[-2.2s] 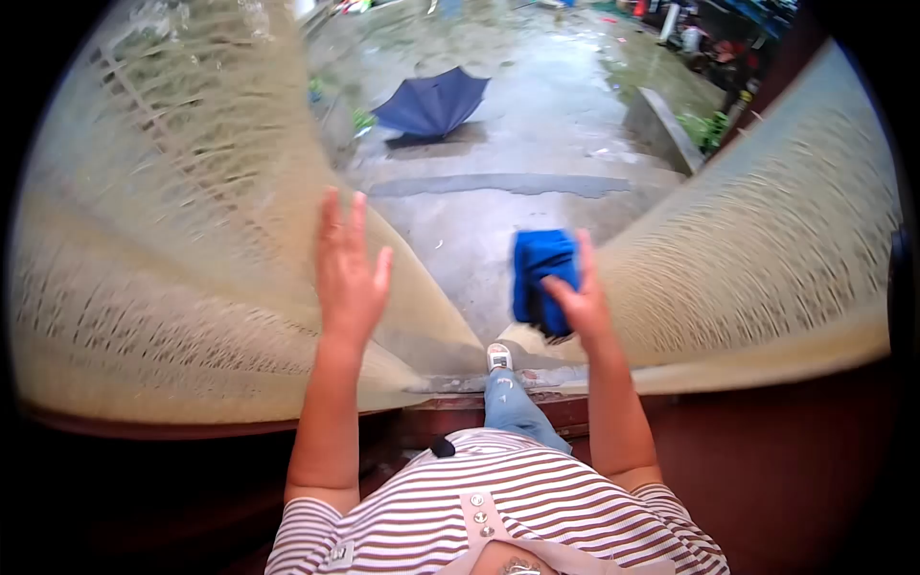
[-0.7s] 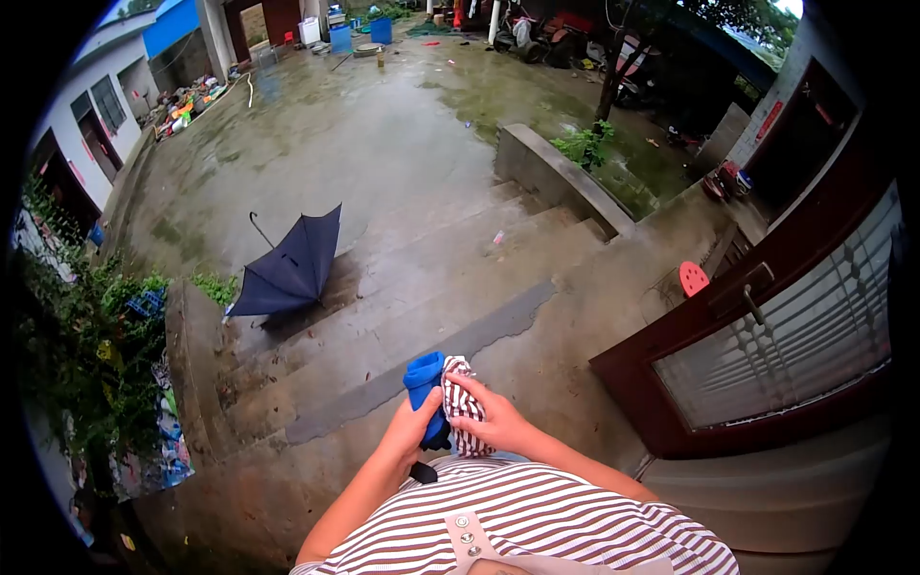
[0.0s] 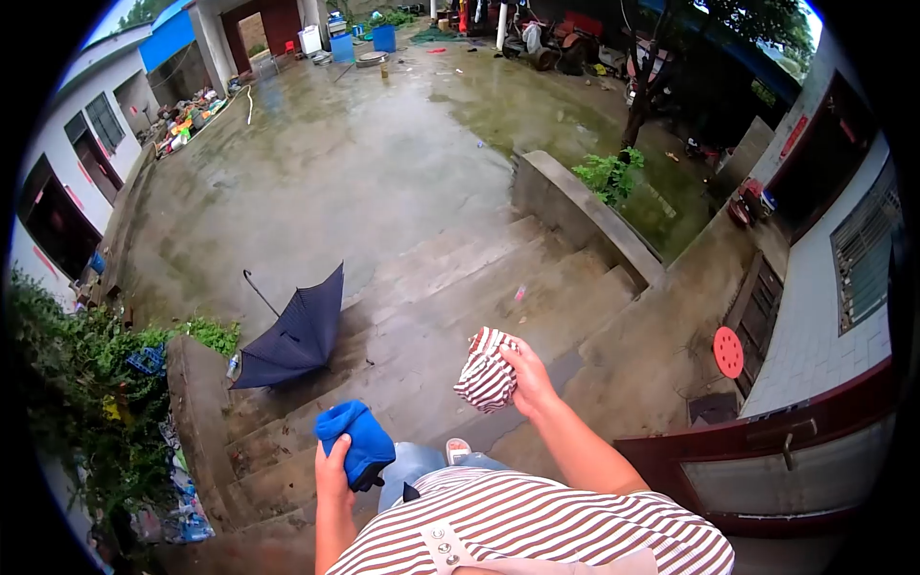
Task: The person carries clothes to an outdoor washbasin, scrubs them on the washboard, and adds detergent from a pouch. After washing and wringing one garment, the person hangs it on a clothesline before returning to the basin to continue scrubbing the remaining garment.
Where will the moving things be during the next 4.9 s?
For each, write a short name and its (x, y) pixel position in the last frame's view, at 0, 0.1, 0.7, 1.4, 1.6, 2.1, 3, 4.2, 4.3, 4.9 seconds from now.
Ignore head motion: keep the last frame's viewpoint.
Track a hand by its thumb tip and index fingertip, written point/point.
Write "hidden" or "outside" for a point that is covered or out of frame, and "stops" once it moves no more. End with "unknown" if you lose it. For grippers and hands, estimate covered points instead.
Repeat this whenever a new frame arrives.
blue garment with black trim: (358, 440) (366, 413) (351, 307) (368, 258) (385, 232) (428, 188) (448, 165) (416, 143) (408, 143) (412, 122)
brown and white striped garment: (486, 369) (479, 367) (491, 297) (400, 220) (409, 208) (442, 177) (463, 157) (428, 138) (417, 134) (415, 106)
left hand: (346, 434)/(337, 413) (355, 408)/(348, 383) (341, 285)/(350, 276) (366, 238)/(370, 235) (374, 212)/(377, 207) (427, 172)/(433, 168) (453, 156)/(454, 158) (419, 135)/(420, 137) (407, 134)/(409, 138) (412, 114)/(410, 117)
right hand: (502, 348)/(494, 338) (497, 340)/(491, 332) (509, 276)/(502, 271) (434, 202)/(434, 194) (443, 215)/(437, 212) (448, 181)/(447, 179) (460, 146)/(461, 147) (419, 137)/(415, 141) (418, 132)/(414, 135) (419, 101)/(413, 104)

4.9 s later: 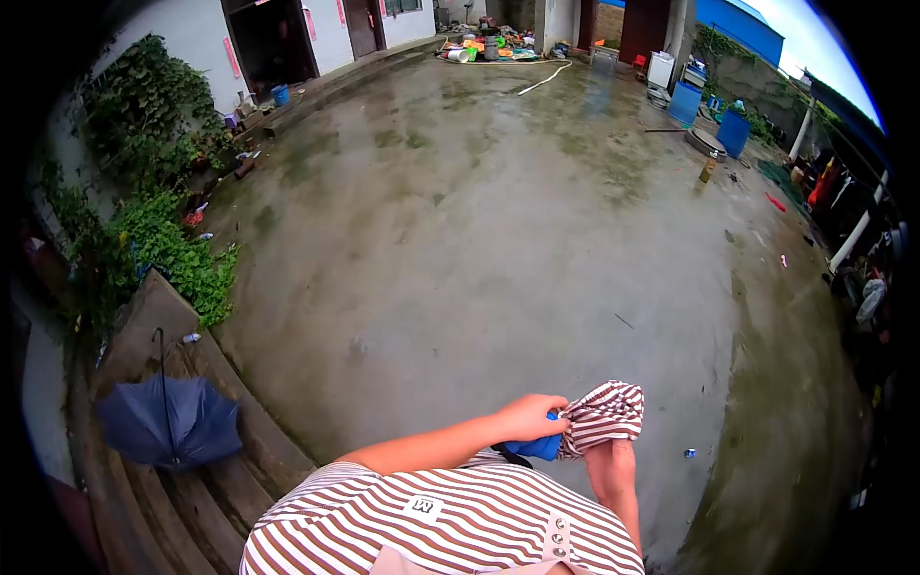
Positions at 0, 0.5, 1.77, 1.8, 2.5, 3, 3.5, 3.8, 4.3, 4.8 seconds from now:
blue garment with black trim: (538, 443) (626, 305) (727, 226) (730, 224) (762, 200) (776, 197) (782, 189) (783, 177) (774, 165) (771, 154)
brown and white striped garment: (604, 414) (666, 313) (757, 229) (757, 228) (782, 219) (791, 207) (798, 197) (792, 187) (782, 172) (772, 155)
left hand: (568, 424)/(565, 411) (644, 290)/(645, 297) (735, 222)/(736, 226) (737, 219)/(739, 223) (769, 201)/(771, 207) (781, 193)/(779, 197) (786, 186)/(787, 194) (786, 174)/(787, 180) (774, 159)/(774, 163) (771, 148)/(768, 150)
right hand: (623, 426)/(603, 405) (704, 337)/(690, 327) (777, 232)/(772, 224) (778, 234)/(772, 226) (798, 231)/(791, 218) (802, 209)/(793, 200) (807, 197)/(800, 192) (801, 197)/(795, 190) (796, 189)/(792, 188) (796, 141)/(795, 138)

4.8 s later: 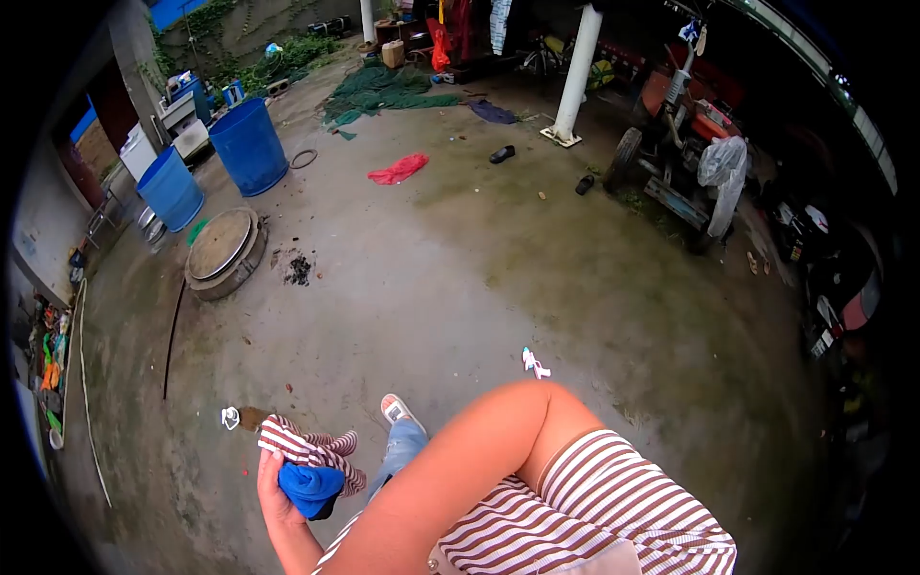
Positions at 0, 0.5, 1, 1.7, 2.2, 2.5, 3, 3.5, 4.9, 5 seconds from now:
blue garment with black trim: (310, 487) (266, 280) (274, 187) (286, 113) (305, 81) (304, 77) (301, 79) (275, 72) (240, 78) (239, 80)
brown and white striped garment: (308, 447) (278, 244) (283, 170) (288, 103) (313, 75) (308, 71) (305, 70) (289, 66) (248, 74) (247, 76)
left hand: (278, 452)/(277, 422) (256, 246)/(267, 234) (265, 167)/(268, 168) (279, 102)/(284, 106) (303, 70)/(310, 76) (305, 69)/(305, 73) (303, 74)/(301, 78) (273, 70)/(273, 71) (241, 75)/(240, 78) (240, 77)/(239, 81)
right hand: outside (164, 291)/(142, 306) (271, 99)/(264, 98) (303, 98)/(300, 98) (316, 85)/(322, 72) (316, 70)/(316, 66) (301, 65)/(298, 64) (307, 62)/(304, 60) (254, 70)/(254, 72) (253, 72)/(254, 74)

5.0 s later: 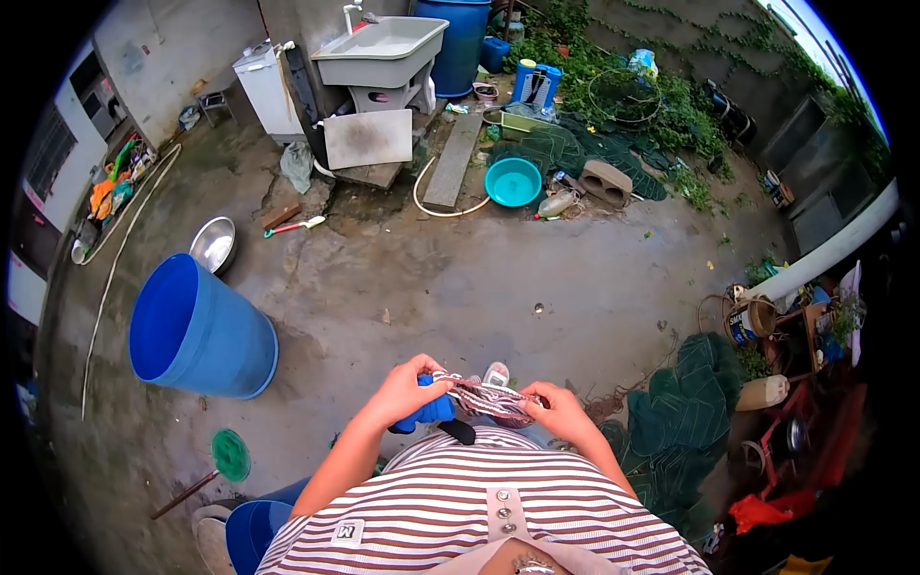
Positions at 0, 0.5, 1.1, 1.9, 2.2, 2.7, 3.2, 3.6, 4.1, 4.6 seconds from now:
blue garment with black trim: (430, 408) (411, 299) (401, 209) (373, 103) (352, 80) (349, 102) (359, 92) (378, 75) (401, 57) (401, 57)
brown and white striped garment: (484, 400) (471, 228) (487, 135) (467, 74) (464, 42) (458, 27) (432, 7) outside (363, 35) (362, 32)
left hand: (449, 383)/(437, 377) (444, 221)/(425, 229) (398, 129)/(400, 140) (381, 47)/(381, 52) (363, 37)/(357, 41) (374, 70)/(363, 66) (374, 56)/(367, 56) (394, 25)/(407, 32) (360, 33)/(359, 37) (355, 32)/(357, 32)
right hand: (519, 404)/(520, 397) (507, 223)/(499, 216) (503, 133)/(492, 129) (484, 71)/(476, 67) (480, 43)/(473, 39) (472, 24)/(464, 22) (441, 4)/(436, 2) outside (353, 6)/(349, 4) (360, 16)/(354, 15)

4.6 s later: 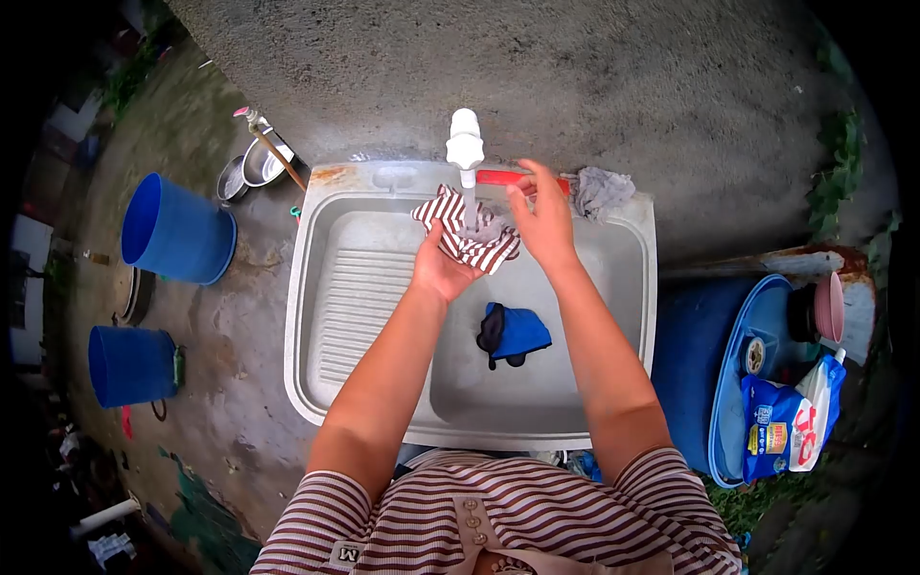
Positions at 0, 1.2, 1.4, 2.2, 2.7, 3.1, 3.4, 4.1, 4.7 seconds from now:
brown and white striped garment: (467, 231) (406, 276) (405, 321) (403, 286) (456, 295) (491, 283) (460, 291) (406, 292) (441, 305)
left hand: (436, 220)/(473, 212) (407, 274)/(406, 270) (410, 331)/(407, 318) (398, 282)/(396, 280) (421, 270)/(421, 260) (455, 288)/(449, 284) (464, 267)/(480, 283) (373, 299)/(380, 274) (426, 296)/(428, 274)
right hand: (507, 191)/(521, 164) (408, 272)/(410, 265) (403, 326)/(407, 319) (404, 278)/(405, 269) (490, 299)/(501, 300) (506, 280)/(532, 265) (442, 290)/(456, 278) (500, 374)/(506, 354) (468, 303)/(468, 292)

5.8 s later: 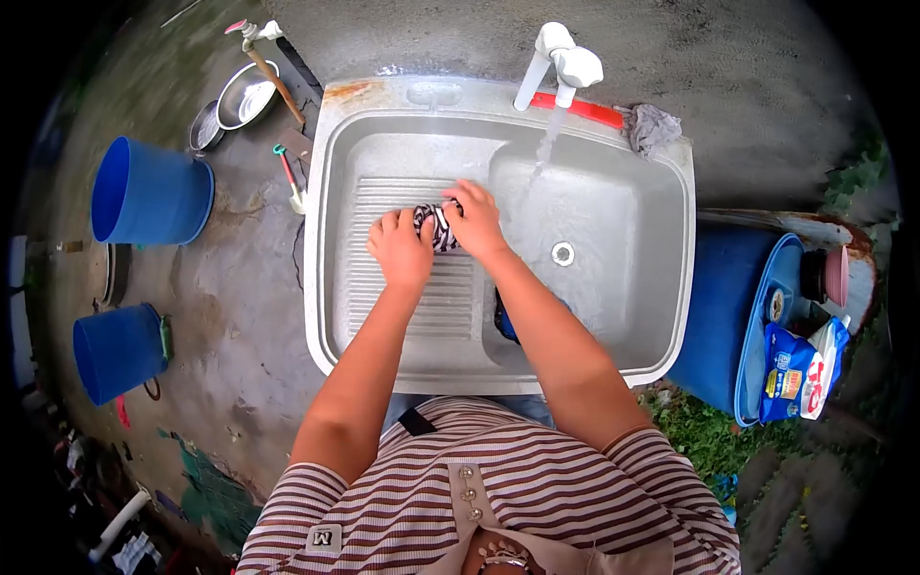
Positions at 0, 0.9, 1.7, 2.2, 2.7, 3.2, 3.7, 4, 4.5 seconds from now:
brown and white striped garment: (437, 226) (436, 257) (438, 230) (443, 221) (443, 224) (427, 272) (441, 271) (516, 285) (569, 253)
left hand: (423, 224)/(418, 219) (431, 240)/(429, 238) (430, 197)/(424, 197) (433, 187)/(426, 187) (433, 194)/(426, 193) (444, 292)/(439, 288) (429, 266)/(430, 279) (497, 263)/(492, 257) (525, 261)/(511, 259)
right hand: (447, 213)/(451, 200) (435, 241)/(435, 235) (438, 197)/(438, 190) (442, 180)/(442, 175) (441, 188)/(440, 178) (451, 255)/(449, 259) (455, 268)/(453, 252) (553, 289)/(558, 279) (601, 258)/(626, 255)

